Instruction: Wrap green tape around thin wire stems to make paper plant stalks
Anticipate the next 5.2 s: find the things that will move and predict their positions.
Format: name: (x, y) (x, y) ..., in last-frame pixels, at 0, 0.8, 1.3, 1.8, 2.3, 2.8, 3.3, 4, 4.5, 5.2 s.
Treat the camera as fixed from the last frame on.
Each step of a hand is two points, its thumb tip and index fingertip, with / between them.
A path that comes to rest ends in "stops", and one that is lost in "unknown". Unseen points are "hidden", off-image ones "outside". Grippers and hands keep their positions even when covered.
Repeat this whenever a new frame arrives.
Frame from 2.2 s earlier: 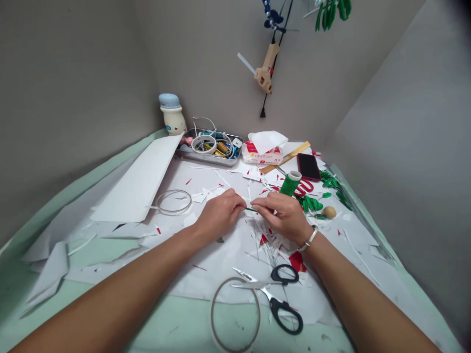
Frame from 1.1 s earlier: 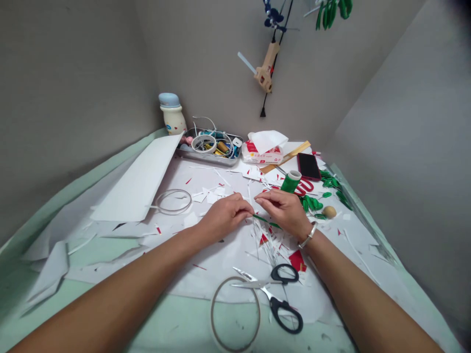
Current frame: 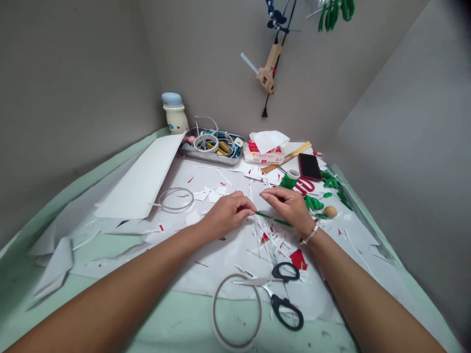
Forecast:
green-wrapped wire stem: (271, 218) (251, 204) (251, 199) (259, 215) (268, 197) (249, 205) (268, 196) (253, 207) (252, 209) (263, 188)
left hand: (251, 212)/(256, 215) (241, 203)/(246, 205) (239, 199)/(242, 200) (245, 209)/(248, 212) (249, 200)/(250, 200) (241, 204)/(245, 206) (250, 199)/(250, 200) (243, 206)/(247, 209) (243, 206)/(247, 208) (247, 195)/(246, 195)
right hand: (264, 196)/(260, 197) (258, 205)/(254, 203) (256, 209)/(251, 208) (257, 205)/(253, 206) (256, 205)/(251, 206) (256, 205)/(252, 205) (258, 205)/(253, 207) (258, 202)/(254, 201) (255, 206)/(250, 206) (253, 209)/(247, 212)

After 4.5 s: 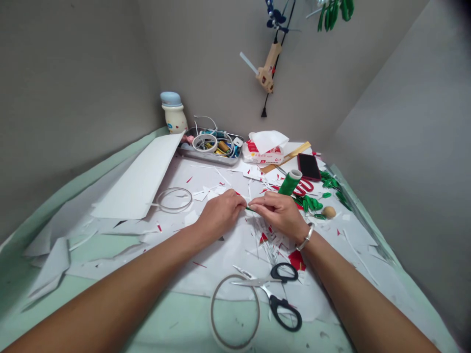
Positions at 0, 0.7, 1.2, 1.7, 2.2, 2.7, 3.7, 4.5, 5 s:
green-wrapped wire stem: (251, 209) (262, 188) (262, 195) (264, 192) (263, 193) (256, 194) (259, 192) (273, 216) (252, 198)
left hand: (241, 207)/(246, 208) (245, 195)/(244, 195) (248, 203)/(248, 203) (250, 204)/(248, 205) (249, 202)/(248, 204) (236, 201)/(239, 202) (241, 198)/(242, 201) (251, 212)/(255, 216) (238, 202)/(241, 205)
right hand: (254, 207)/(249, 206) (252, 209)/(246, 212) (249, 204)/(244, 201) (252, 200)/(253, 206) (251, 200)/(253, 207) (249, 214)/(245, 213) (250, 217)/(245, 218) (263, 199)/(259, 201) (252, 213)/(248, 214)

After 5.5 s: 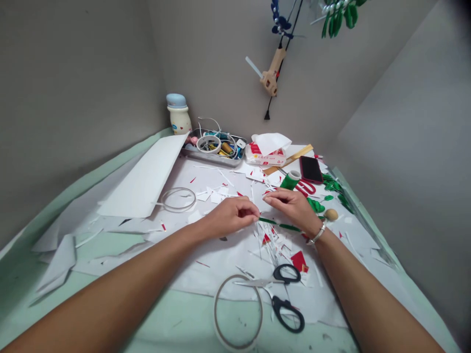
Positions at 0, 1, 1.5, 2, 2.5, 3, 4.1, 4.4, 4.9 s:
green-wrapped wire stem: (277, 224) (254, 202) (258, 196) (272, 225) (262, 192) (270, 221) (272, 223) (277, 210) (257, 196)
left hand: (256, 219)/(259, 222) (243, 206)/(245, 208) (241, 203)/(242, 204) (250, 224)/(256, 227) (244, 199)/(246, 200) (251, 220)/(256, 224) (253, 217)/(257, 220) (256, 208)/(258, 211) (241, 200)/(243, 202)
right hand: (267, 200)/(263, 203) (259, 209)/(257, 210) (257, 211)/(255, 211) (263, 204)/(260, 204) (255, 215)/(251, 215) (263, 204)/(259, 203) (263, 204)/(259, 203) (263, 205)/(259, 206) (255, 215)/(252, 213)

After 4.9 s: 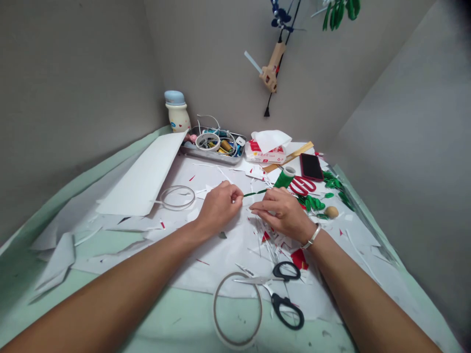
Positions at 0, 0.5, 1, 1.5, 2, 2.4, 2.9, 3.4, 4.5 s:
green-wrapped wire stem: (256, 193) (278, 214) (257, 192) (277, 221) (261, 191) (254, 205) (273, 200) (255, 195) (273, 199)
left hand: (240, 198)/(242, 200) (256, 209)/(258, 212) (241, 197)/(243, 198) (256, 213)/(260, 216) (243, 196)/(245, 197) (246, 205)/(250, 208) (253, 201)/(254, 203) (241, 196)/(245, 198) (252, 199)/(253, 202)
right hand: (255, 212)/(251, 210) (265, 198)/(262, 199) (254, 211)/(251, 212) (265, 198)/(260, 198) (252, 215)/(250, 215) (260, 205)/(255, 203) (261, 206)/(257, 208) (255, 211)/(251, 209) (259, 204)/(256, 207)

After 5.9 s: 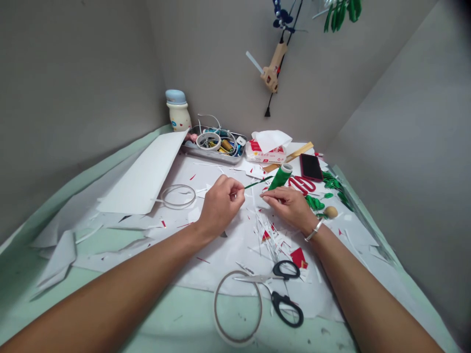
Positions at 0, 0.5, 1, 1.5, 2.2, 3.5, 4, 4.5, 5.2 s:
green-wrapped wire stem: (258, 182) (260, 210) (273, 195) (252, 199) (262, 176) (265, 204) (278, 212) (266, 211) (278, 212)
left hand: (240, 192)/(242, 193) (251, 210)/(254, 213) (251, 196)/(253, 199) (244, 201)/(247, 202) (250, 189)/(246, 191) (257, 206)/(257, 204) (261, 212)/(260, 203) (256, 207)/(258, 208) (258, 211)/(262, 212)
right hand: (265, 199)/(260, 200) (261, 205)/(256, 205) (257, 210)/(252, 213) (261, 203)/(256, 202) (260, 203)/(256, 209) (261, 204)/(258, 205) (271, 206)/(266, 208) (266, 211)/(261, 212) (270, 205)/(266, 205)

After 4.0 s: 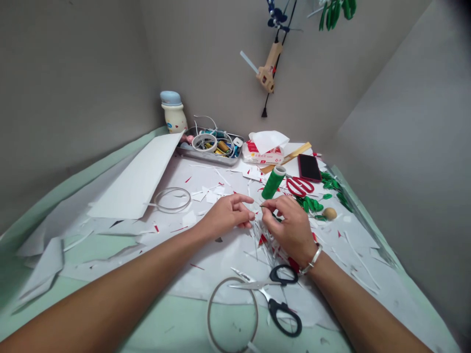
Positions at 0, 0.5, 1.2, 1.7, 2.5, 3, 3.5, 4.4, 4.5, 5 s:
green-wrapped wire stem: (274, 216) (262, 215) (273, 215) (253, 217) (264, 214) (256, 215) (252, 216) (257, 214) (256, 214) (259, 219)
left hand: (256, 216)/(255, 206) (251, 211)/(253, 212) (253, 215)/(257, 216) (249, 211)/(250, 213) (253, 216)/(258, 216) (252, 214)/(255, 217) (250, 211)/(250, 214) (253, 216)/(257, 217) (251, 214)/(255, 215) (249, 212)/(253, 215)
right hand: (266, 209)/(262, 211) (261, 215)/(257, 215) (265, 209)/(261, 208) (258, 225)/(253, 225) (262, 213)/(258, 213) (258, 218)/(256, 219) (259, 220)/(253, 220) (260, 216)/(257, 218) (259, 217)/(256, 220) (258, 221)/(253, 220)

